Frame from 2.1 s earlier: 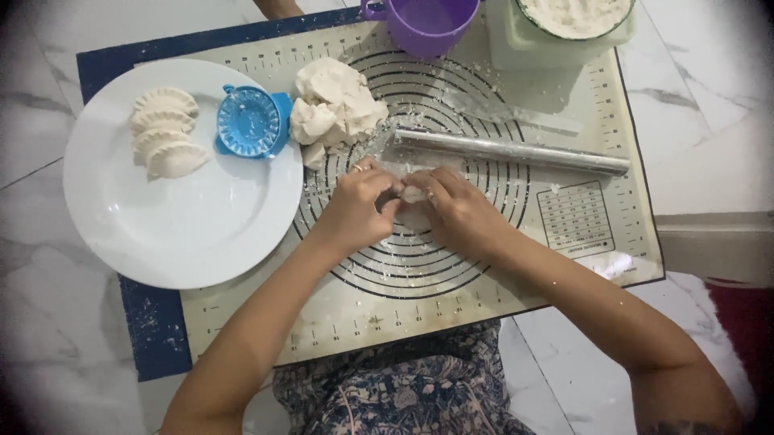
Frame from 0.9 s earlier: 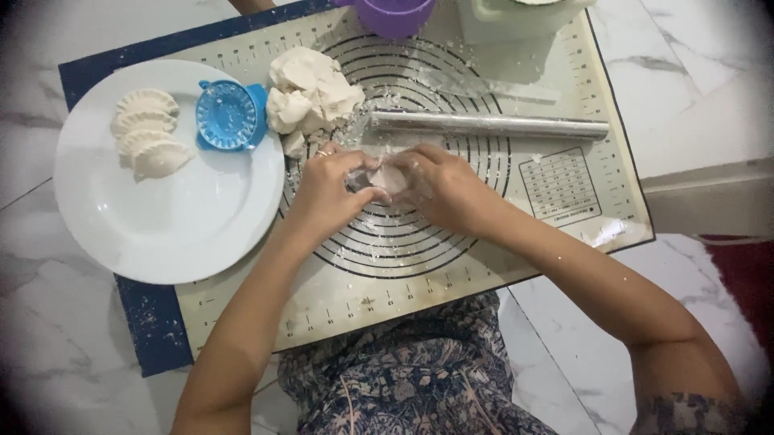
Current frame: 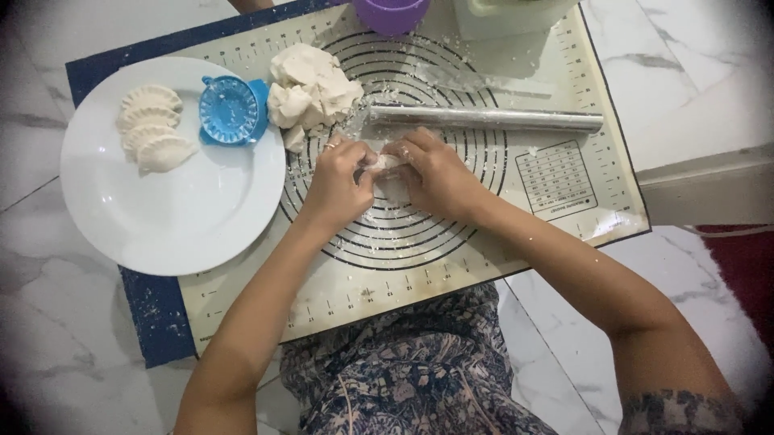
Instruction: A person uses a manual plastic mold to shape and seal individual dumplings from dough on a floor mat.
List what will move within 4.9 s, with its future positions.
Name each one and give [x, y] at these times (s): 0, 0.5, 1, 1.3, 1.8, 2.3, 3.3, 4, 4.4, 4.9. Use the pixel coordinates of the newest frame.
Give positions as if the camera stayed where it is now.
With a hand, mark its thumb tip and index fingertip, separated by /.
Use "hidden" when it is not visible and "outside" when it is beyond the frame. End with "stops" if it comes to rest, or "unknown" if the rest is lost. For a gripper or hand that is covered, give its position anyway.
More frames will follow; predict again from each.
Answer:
left hand: [376, 169]/[376, 165] [378, 156]/[374, 149] [375, 179]/[373, 155] [366, 174]/[367, 157] [364, 169]/[370, 162] [371, 164]/[375, 152] [374, 166]/[365, 125] [382, 176]/[379, 164] stops
right hand: [401, 166]/[388, 152] [401, 156]/[393, 144] [388, 173]/[385, 150] [384, 173]/[380, 156] [389, 166]/[378, 155] [404, 187]/[381, 156] [387, 152]/[372, 142] [401, 167]/[384, 151] [393, 169]/[388, 153] [403, 164]/[391, 159]

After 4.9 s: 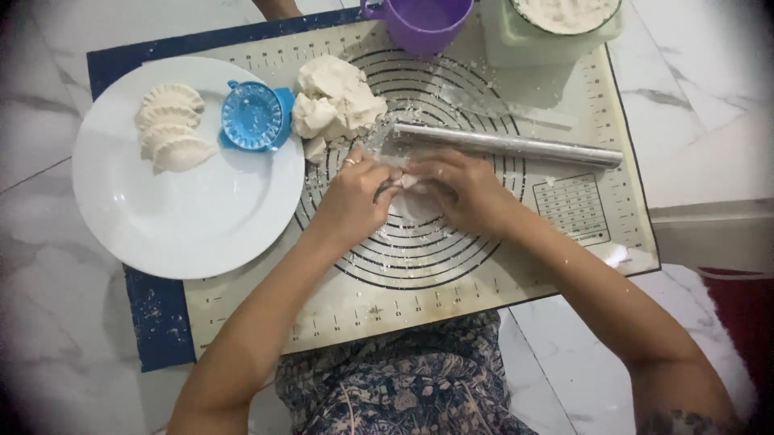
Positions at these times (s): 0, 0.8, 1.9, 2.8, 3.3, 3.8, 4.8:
left hand: [396, 187]/[397, 179] [401, 188]/[396, 179] [403, 180]/[401, 153] [385, 175]/[388, 172] [394, 199]/[394, 163] [390, 180]/[396, 170] [392, 190]/[388, 170]
right hand: [422, 183]/[410, 177] [415, 187]/[410, 172] [421, 174]/[416, 153] [409, 179]/[401, 173] [412, 187]/[403, 152] [404, 175]/[400, 163] [412, 181]/[407, 169]

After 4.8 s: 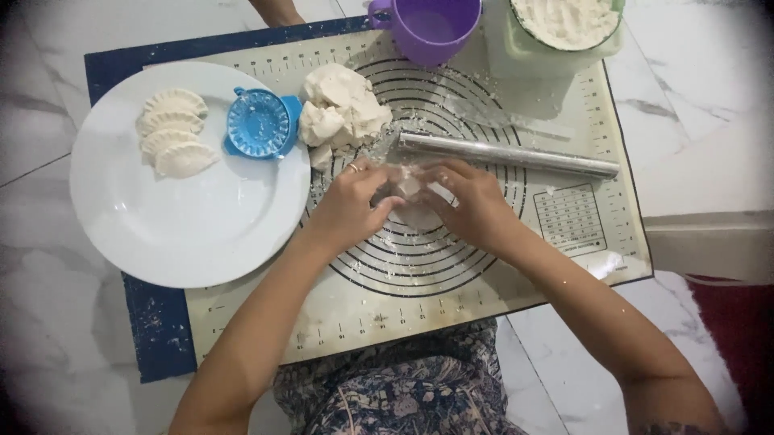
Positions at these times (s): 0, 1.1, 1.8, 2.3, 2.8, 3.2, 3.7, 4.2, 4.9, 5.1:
left hand: [401, 200]/[398, 180] [399, 200]/[397, 179] [395, 202]/[393, 194] [398, 202]/[397, 179] [400, 197]/[399, 186] [405, 189]/[404, 172] [401, 196]/[402, 193] [403, 199]/[404, 184] [407, 205]/[407, 196] [407, 197]/[410, 193]

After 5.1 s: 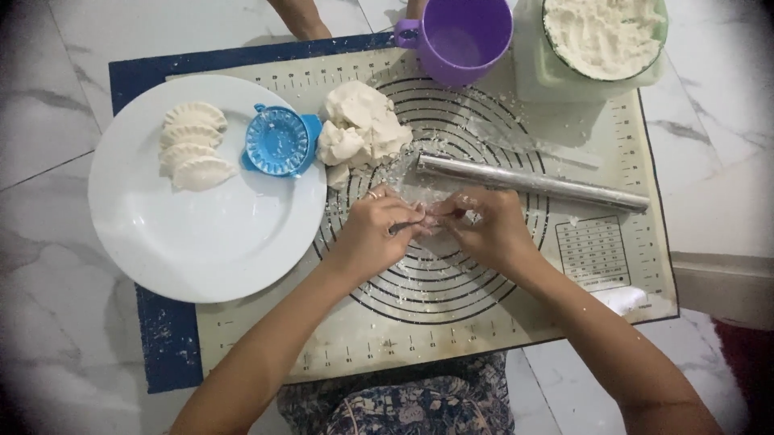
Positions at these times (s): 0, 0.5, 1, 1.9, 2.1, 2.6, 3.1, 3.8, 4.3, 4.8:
small piece of white dough: [429, 219] [427, 222] [426, 226] hidden hidden [432, 235] stops
metal rolling pin: [532, 182] [532, 182] [532, 182] [532, 182] [532, 182] [532, 182] [537, 179] [517, 194] [453, 230] [452, 220]
left hand: [423, 224]/[426, 221] [416, 229]/[414, 219] [422, 238]/[413, 214] [319, 203]/[282, 168] [314, 202]/[267, 166] [380, 195]/[351, 152] [514, 239]/[508, 161] [476, 242]/[430, 165] [428, 185]/[385, 127] [442, 179]/[391, 113]
right hand: [438, 220]/[436, 214] [443, 227]/[434, 211] [445, 230]/[435, 219] [366, 182]/[394, 112] [340, 204]/[356, 129] [424, 189]/[420, 121] [546, 191]/[545, 166] [522, 204]/[525, 183] [455, 230]/[458, 176] [454, 201]/[463, 148]

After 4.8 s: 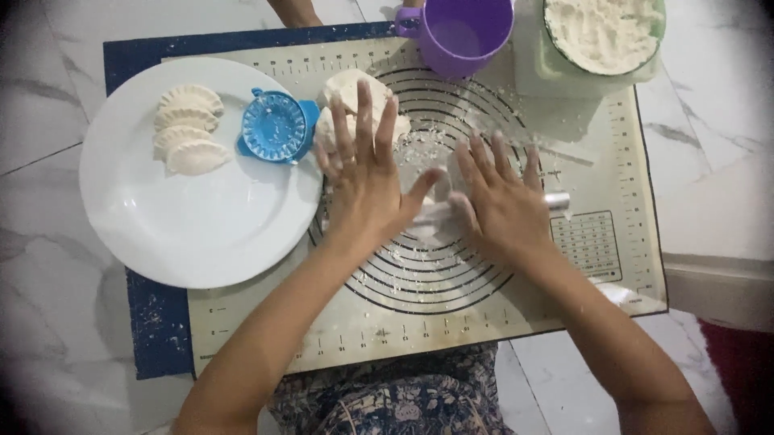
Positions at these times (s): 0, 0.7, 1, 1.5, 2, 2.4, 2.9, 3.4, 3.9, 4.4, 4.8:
metal rolling pin: [451, 213] [446, 200] [449, 224] [451, 223] [447, 203] [448, 207] [451, 214] [452, 209] [455, 221] [455, 233] [458, 236]
left hand: [443, 171]/[393, 101] [443, 154]/[391, 84] [443, 196]/[389, 123] [441, 197]/[391, 126] [442, 175]/[395, 97] [448, 174]/[401, 99] [452, 198]/[408, 116] [448, 190]/[399, 113] [451, 207]/[406, 132] [447, 219]/[406, 141] [454, 228]/[407, 145]
right hand: [454, 194]/[465, 141] [448, 173]/[463, 117] [452, 213]/[472, 158] [452, 213]/[478, 155] [448, 185]/[462, 126] [449, 183]/[463, 127] [450, 193]/[463, 139] [443, 186]/[468, 129] [454, 199]/[478, 140] [458, 211]/[482, 152] [459, 214]/[487, 154]

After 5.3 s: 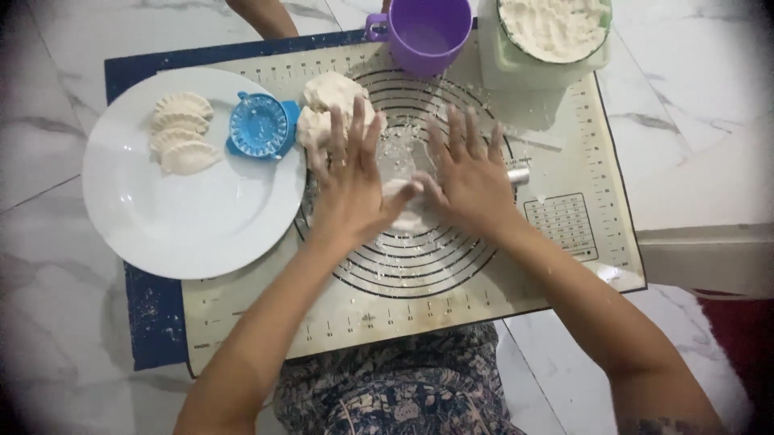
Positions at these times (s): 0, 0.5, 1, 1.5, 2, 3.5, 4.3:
metal rolling pin: [418, 192] [420, 179] [418, 181] [416, 179] [418, 181] [493, 161] [493, 161]
translucent plastic spatula knife: [503, 130] [503, 130] [503, 130] [503, 130] [503, 130] [494, 122] [457, 192]
left hand: [421, 187]/[374, 112] [417, 182]/[382, 103] [419, 183]/[384, 109] [421, 176]/[382, 108] [422, 194]/[390, 115] [404, 179]/[350, 114] [382, 159]/[333, 116]
right hand: [417, 175]/[435, 117] [414, 158]/[429, 96] [408, 156]/[420, 103] [406, 158]/[416, 104] [415, 165]/[424, 113] [528, 131]/[524, 118] [478, 205]/[475, 206]

